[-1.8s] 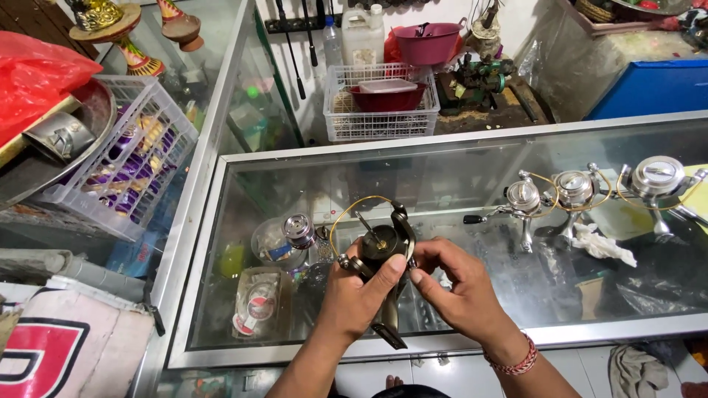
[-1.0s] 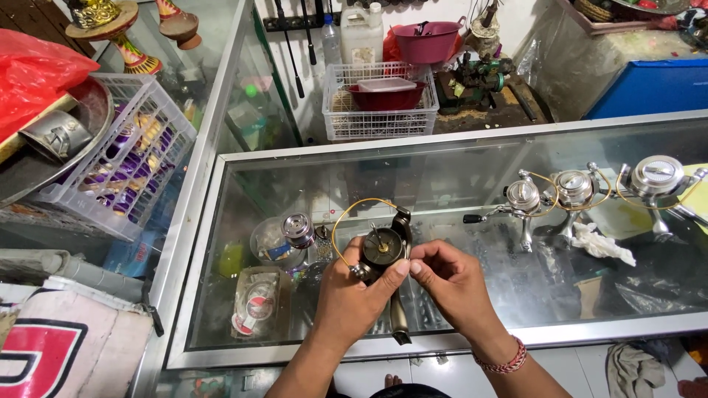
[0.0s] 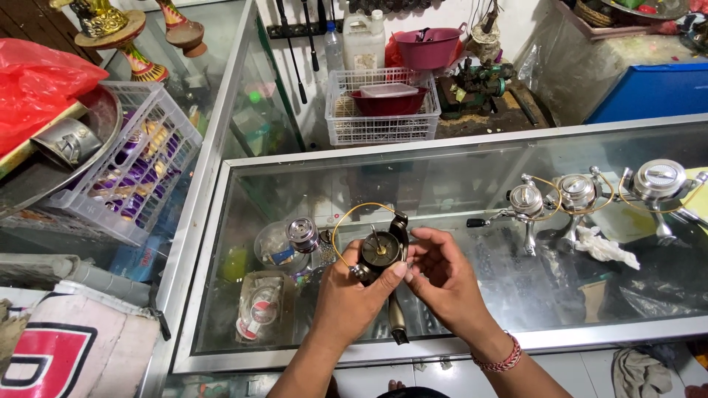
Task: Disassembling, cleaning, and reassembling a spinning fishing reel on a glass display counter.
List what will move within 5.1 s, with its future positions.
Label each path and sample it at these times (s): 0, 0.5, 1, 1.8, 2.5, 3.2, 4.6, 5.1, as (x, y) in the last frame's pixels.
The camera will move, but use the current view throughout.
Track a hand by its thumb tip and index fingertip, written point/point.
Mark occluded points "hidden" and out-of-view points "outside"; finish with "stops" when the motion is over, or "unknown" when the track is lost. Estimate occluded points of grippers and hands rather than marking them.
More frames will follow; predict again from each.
dark spinning reel with gold bail: (381, 254) (380, 253) (373, 251) (350, 278) (294, 281) (281, 271) (438, 238) (433, 242)
left hand: (402, 267)/(389, 254) (402, 264)/(390, 250) (392, 260)/(385, 253) (341, 287)/(370, 271) (267, 296)/(306, 255) (267, 284)/(288, 250) (370, 268)/(372, 246) (380, 260)/(381, 240)
right hand: (404, 273)/(411, 235) (405, 273)/(410, 239) (427, 255)/(421, 240) (389, 281)/(379, 274) (324, 278)/(331, 280) (349, 273)/(350, 271) (454, 284)/(466, 316) (442, 293)/(452, 323)

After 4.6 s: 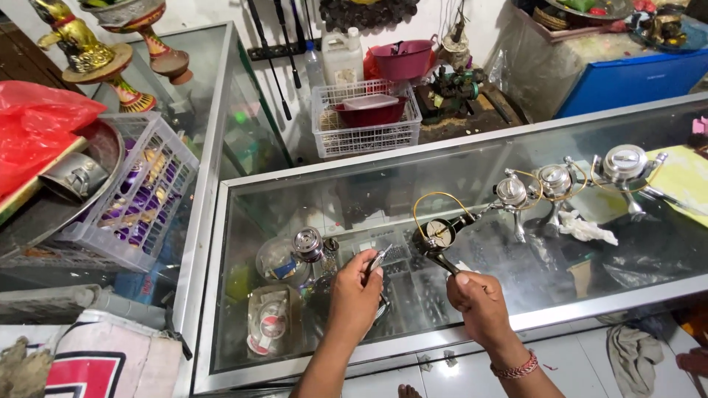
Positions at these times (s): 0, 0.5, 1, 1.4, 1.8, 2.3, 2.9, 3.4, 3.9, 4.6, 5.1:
dark spinning reel with gold bail: (438, 235) (434, 240) (427, 241) (430, 237) (421, 242) (421, 255) (402, 253) (394, 263) (403, 275) (381, 265) (400, 261)
left hand: (378, 271)/(377, 250) (385, 262)/(384, 244) (392, 264)/(391, 249) (386, 260)/(384, 248) (388, 264)/(384, 254) (433, 280)/(411, 237) (421, 266)/(401, 238) (414, 278)/(392, 251) (396, 291)/(391, 257) (376, 275)/(365, 247) (424, 271)/(400, 252)
right hand: (458, 276)/(472, 305) (448, 285)/(460, 313) (443, 280)/(453, 309) (442, 278)/(449, 308) (435, 284)/(443, 311) (439, 305)/(443, 326) (447, 307)/(441, 287) (472, 295)/(455, 284) (482, 270)/(479, 263) (485, 268)/(480, 261) (480, 295)/(466, 277)

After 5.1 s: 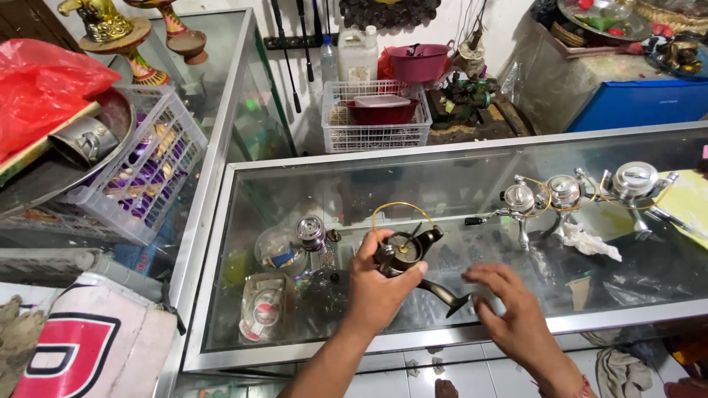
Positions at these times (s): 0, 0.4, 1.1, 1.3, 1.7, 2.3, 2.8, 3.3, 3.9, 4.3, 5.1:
dark spinning reel with gold bail: (400, 254) (435, 256) (436, 249) (433, 250) (429, 252) (429, 254) (427, 253) (426, 252) (431, 255) (432, 255) (438, 253)
small metal washer: hidden hidden hidden hidden hidden hidden (394, 217) (416, 230) (430, 241) hidden hidden
left hand: (424, 266)/(401, 245) (438, 283)/(422, 238) (319, 223)/(328, 235) (318, 218)/(331, 223) (320, 220)/(335, 224) (317, 218)/(332, 221) (391, 221)/(395, 215) (412, 232)/(418, 224) (419, 241)/(427, 246) (428, 248)/(429, 250) (434, 241)/(436, 243)
right hand: (476, 296)/(464, 278) (461, 314)/(485, 336) (444, 295)/(466, 325) (441, 297)/(468, 322) (438, 299)/(464, 322) (438, 300)/(465, 324) (438, 301)/(465, 324) (436, 298)/(466, 318) (434, 300)/(462, 322) stops

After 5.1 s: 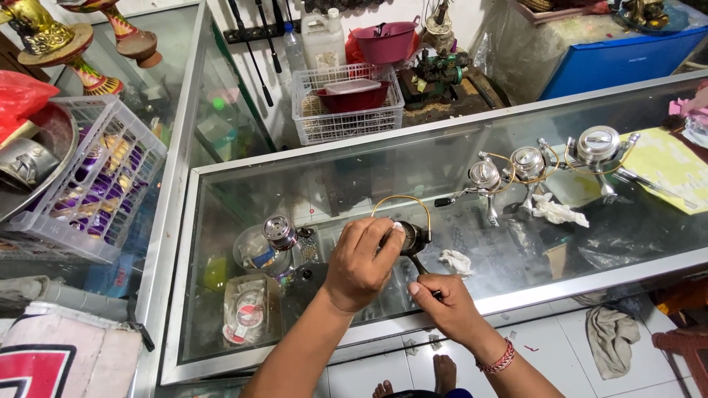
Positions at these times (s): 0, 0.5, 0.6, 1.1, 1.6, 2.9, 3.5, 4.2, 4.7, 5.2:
left hand: (395, 229)/(398, 231) (400, 234)/(404, 232) (396, 238)/(406, 233) (315, 203)/(326, 191) (300, 207)/(313, 213) (289, 210)/(307, 202) (290, 209)/(303, 215) (304, 206)/(320, 206) (388, 226)/(396, 229) (399, 223)/(407, 218)

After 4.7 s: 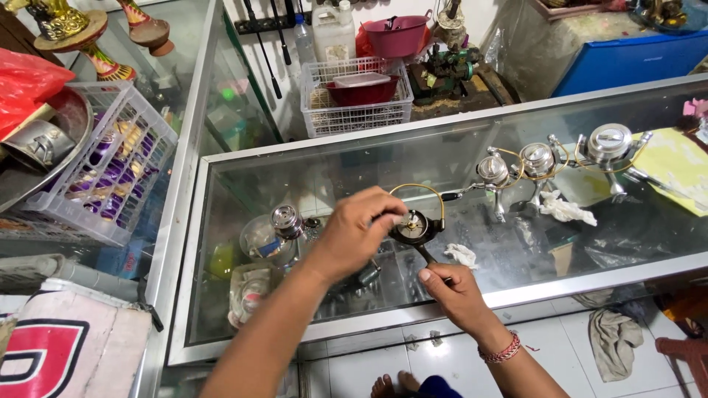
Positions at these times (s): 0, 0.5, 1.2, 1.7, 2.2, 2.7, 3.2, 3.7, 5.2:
left hand: (396, 217)/(404, 220) (407, 214)/(415, 209) (407, 212)/(416, 208) (408, 213)/(417, 209) (411, 211)/(417, 209) (411, 210)/(413, 211) (418, 212)/(412, 212) (412, 214)/(418, 210) (412, 220)/(415, 217)

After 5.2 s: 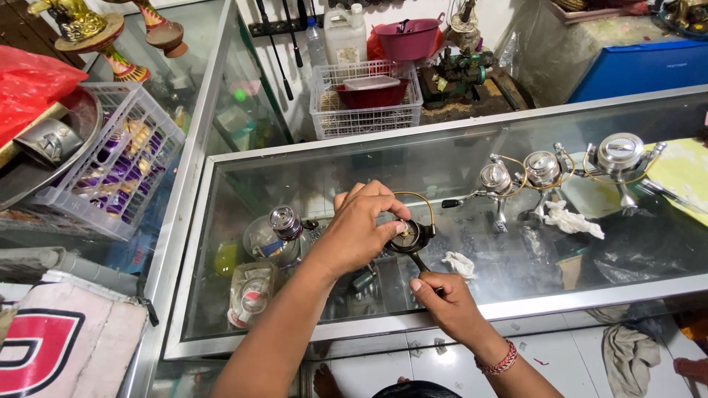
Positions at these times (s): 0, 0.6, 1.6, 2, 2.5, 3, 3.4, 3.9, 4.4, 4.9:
dark spinning reel with gold bail: (406, 235) (404, 236) (407, 238) (419, 240) (414, 237) (407, 231) (406, 232) (411, 233) (413, 231) (424, 228)
left hand: (405, 225)/(408, 223) (403, 228)/(404, 227) (372, 224)/(393, 233) (396, 230)/(398, 237) (387, 229)/(408, 233) (315, 215)/(320, 204) (302, 257)/(302, 244) (308, 269)/(305, 257) (316, 272)/(312, 262) (377, 248)/(363, 229)
right hand: (411, 282)/(435, 305) (410, 281)/(436, 304) (409, 281)/(437, 303) (414, 282)/(445, 301) (416, 279)/(443, 302) (414, 278)/(438, 303) (414, 279)/(439, 303) (419, 281)/(440, 305) (419, 280)/(437, 305) (432, 275)/(450, 302)

